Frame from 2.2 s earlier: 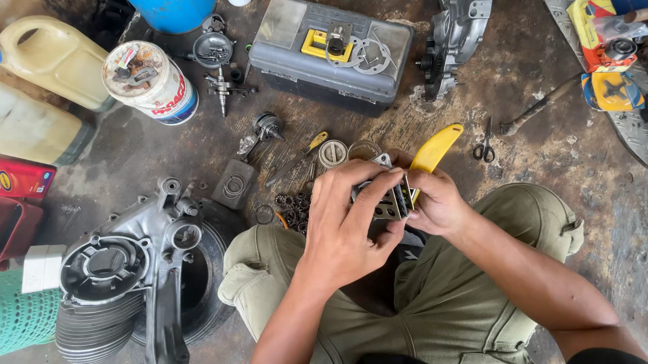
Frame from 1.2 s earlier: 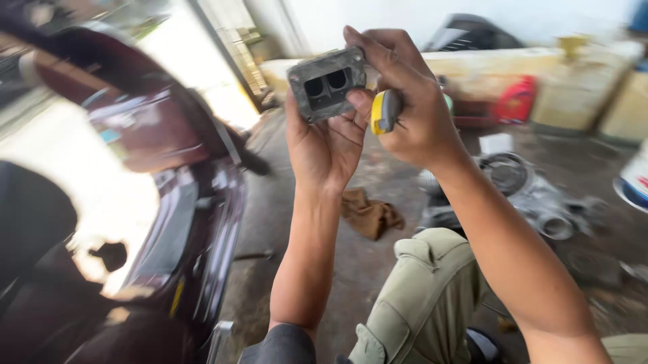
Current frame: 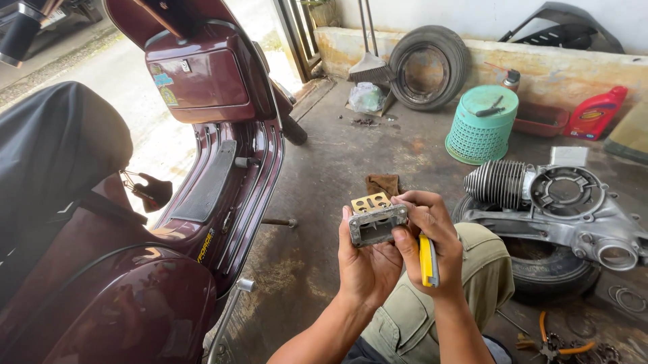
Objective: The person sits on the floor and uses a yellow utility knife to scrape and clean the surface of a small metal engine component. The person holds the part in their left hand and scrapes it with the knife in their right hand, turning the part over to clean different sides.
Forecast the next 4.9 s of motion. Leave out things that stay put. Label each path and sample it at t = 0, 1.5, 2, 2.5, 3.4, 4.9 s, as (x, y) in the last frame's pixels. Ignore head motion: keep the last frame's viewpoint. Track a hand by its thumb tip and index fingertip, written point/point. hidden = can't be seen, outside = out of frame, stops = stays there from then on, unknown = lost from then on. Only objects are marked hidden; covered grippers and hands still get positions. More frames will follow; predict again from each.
yellow utility knife: (427, 260) outside outside outside outside outside
small metal reed valve block: (377, 219) outside outside outside outside outside
left hand: (340, 209)/(384, 203) outside outside outside outside outside
right hand: (394, 231)/(393, 205) outside outside outside outside outside

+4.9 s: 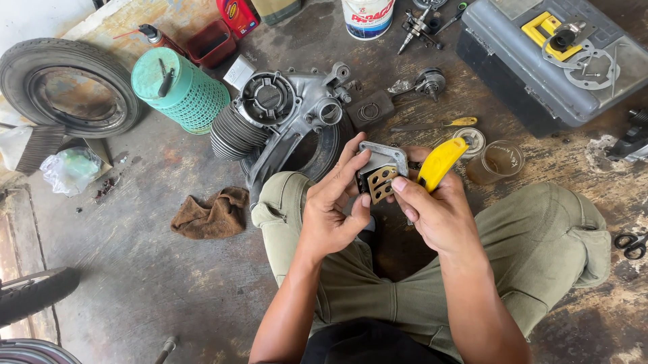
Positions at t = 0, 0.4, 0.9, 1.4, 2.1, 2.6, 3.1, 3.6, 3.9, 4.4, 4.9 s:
yellow utility knife: (436, 168) (434, 172) (437, 171) (435, 169) (432, 163) (430, 162) (420, 157) stops
left hand: (368, 195)/(366, 152) (365, 197)/(363, 156) (366, 202)/(366, 152) (370, 204)/(366, 153) (377, 219)/(368, 153) (375, 217)/(368, 153) (379, 221)/(361, 149) (377, 216)/(355, 151) (376, 213)/(358, 152) (374, 216)/(361, 156) (378, 208)/(360, 159)
right hand: (401, 186)/(400, 152) (392, 191)/(393, 155) (398, 189)/(396, 155) (400, 188)/(397, 154) (398, 184)/(400, 154) (398, 185)/(399, 153) (403, 178)/(393, 154) (399, 178)/(391, 155) stops

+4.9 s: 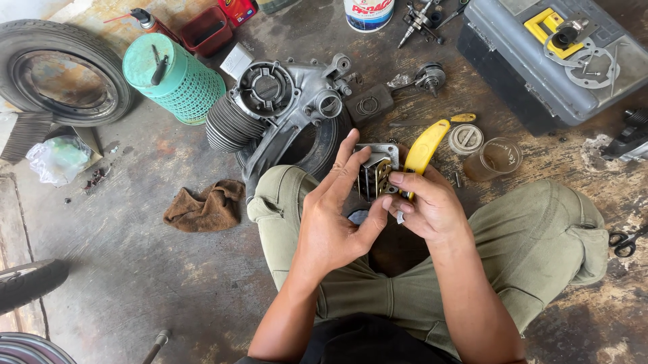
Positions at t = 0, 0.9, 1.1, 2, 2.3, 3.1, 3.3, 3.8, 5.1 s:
yellow utility knife: (421, 155) (422, 156) (422, 155) (423, 159) (429, 164) (452, 197) (453, 201) (455, 224) (485, 225)
small metal reed valve block: (377, 172) (376, 172) (377, 172) (377, 174) (378, 177) (383, 185) (382, 188) (383, 203) (373, 182)
left hand: (384, 204)/(366, 153) (376, 201)/(365, 152) (375, 202)/(366, 152) (375, 203)/(366, 154) (376, 206)/(366, 155) (381, 217)/(380, 172) (382, 213)/(382, 173) (378, 228)/(382, 185) (373, 191)/(368, 148)
right hand: (399, 180)/(392, 152) (398, 182)/(389, 157) (398, 183)/(389, 157) (399, 183)/(391, 153) (402, 188)/(393, 156) (400, 214)/(403, 172) (401, 217)/(405, 173) (399, 238)/(404, 192) (459, 213)/(454, 184)

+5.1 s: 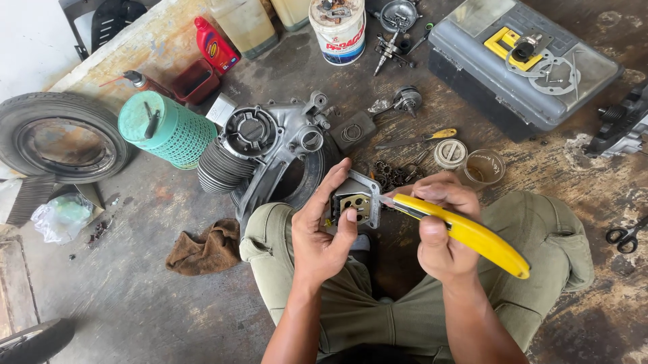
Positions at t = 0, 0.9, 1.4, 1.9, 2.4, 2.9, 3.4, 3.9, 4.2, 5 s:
yellow utility knife: (461, 227) (466, 206) (462, 190) (464, 192) (464, 195) (501, 209) (526, 199) (524, 178) (525, 161) (543, 193)
small metal reed valve block: (355, 201) (352, 200) (379, 202) (382, 205) (392, 186) (424, 184) (439, 179) (427, 173) (431, 162) (411, 181)
left hand: (356, 209)/(346, 171) (345, 200)/(349, 173) (381, 199)/(382, 191) (371, 192)/(382, 198) (380, 176)/(391, 183) (347, 124)/(359, 154) (395, 180)/(406, 158) (392, 116)/(439, 150) (379, 125)/(442, 161) (385, 149)/(448, 157)
right hand: (435, 219)/(429, 193) (447, 206)/(432, 187) (444, 186)/(430, 177) (447, 184)/(431, 176) (423, 188)/(439, 157) (455, 190)/(484, 172) (472, 181)/(505, 160) (460, 170)/(490, 140) (464, 159)/(487, 126) (534, 174)/(522, 142)

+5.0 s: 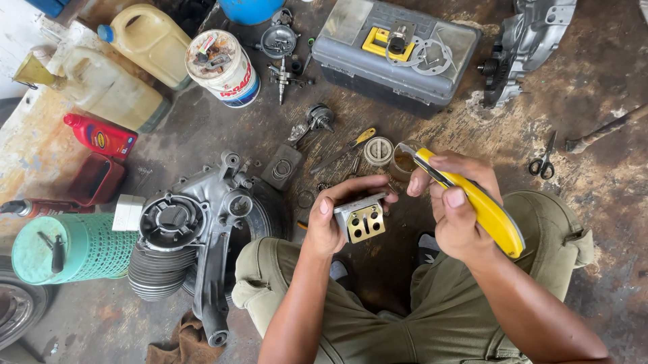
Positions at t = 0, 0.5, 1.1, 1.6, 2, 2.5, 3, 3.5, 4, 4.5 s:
yellow utility knife: (474, 200) (473, 211) (471, 217) (455, 218) (455, 217) (451, 221) (448, 226) (446, 227) (455, 226) (456, 217)
small metal reed valve block: (361, 218) (373, 215) (379, 214) (379, 221) (379, 226) (375, 225) stops
left hand: (326, 201)/(383, 179) (338, 191)/(394, 177) (341, 188)/(381, 214) (350, 188)/(360, 232) (353, 189)/(358, 235) (352, 187)/(358, 232) (346, 185)/(357, 231) (345, 186)/(355, 230) (344, 190)/(354, 234) (348, 191)/(356, 236)
right hand: (460, 188)/(438, 158) (434, 198)/(442, 174) (417, 213)/(423, 189) (410, 214)/(406, 193) (413, 213)/(407, 197) (407, 217)/(403, 206) (404, 216)/(399, 205) (401, 216)/(398, 208) (404, 216)/(401, 204) (406, 214)/(403, 198)

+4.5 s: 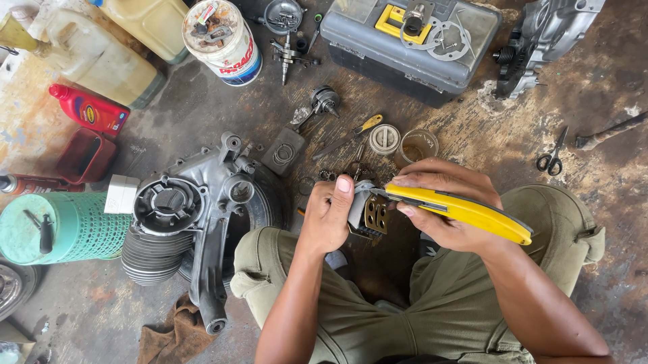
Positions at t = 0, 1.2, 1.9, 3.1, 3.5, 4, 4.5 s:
yellow utility knife: (457, 207) (468, 203) (484, 177) (422, 193) (425, 200) (426, 189) (421, 189)
small metal reed valve block: (369, 210) (379, 207) (375, 204) (381, 163) (383, 165) (385, 162) (384, 158)
left hand: (343, 176)/(349, 223) (342, 181)/(365, 217) (336, 175)/(364, 220) (357, 167)/(363, 168) (362, 177)/(365, 159) (353, 177)/(367, 161) (366, 178)/(364, 150)
right hand: (404, 202)/(401, 186) (399, 199)/(405, 181) (422, 188)/(417, 164) (385, 185)/(390, 155) (387, 186)/(386, 165) (389, 185)/(396, 152) (390, 183)/(395, 145)

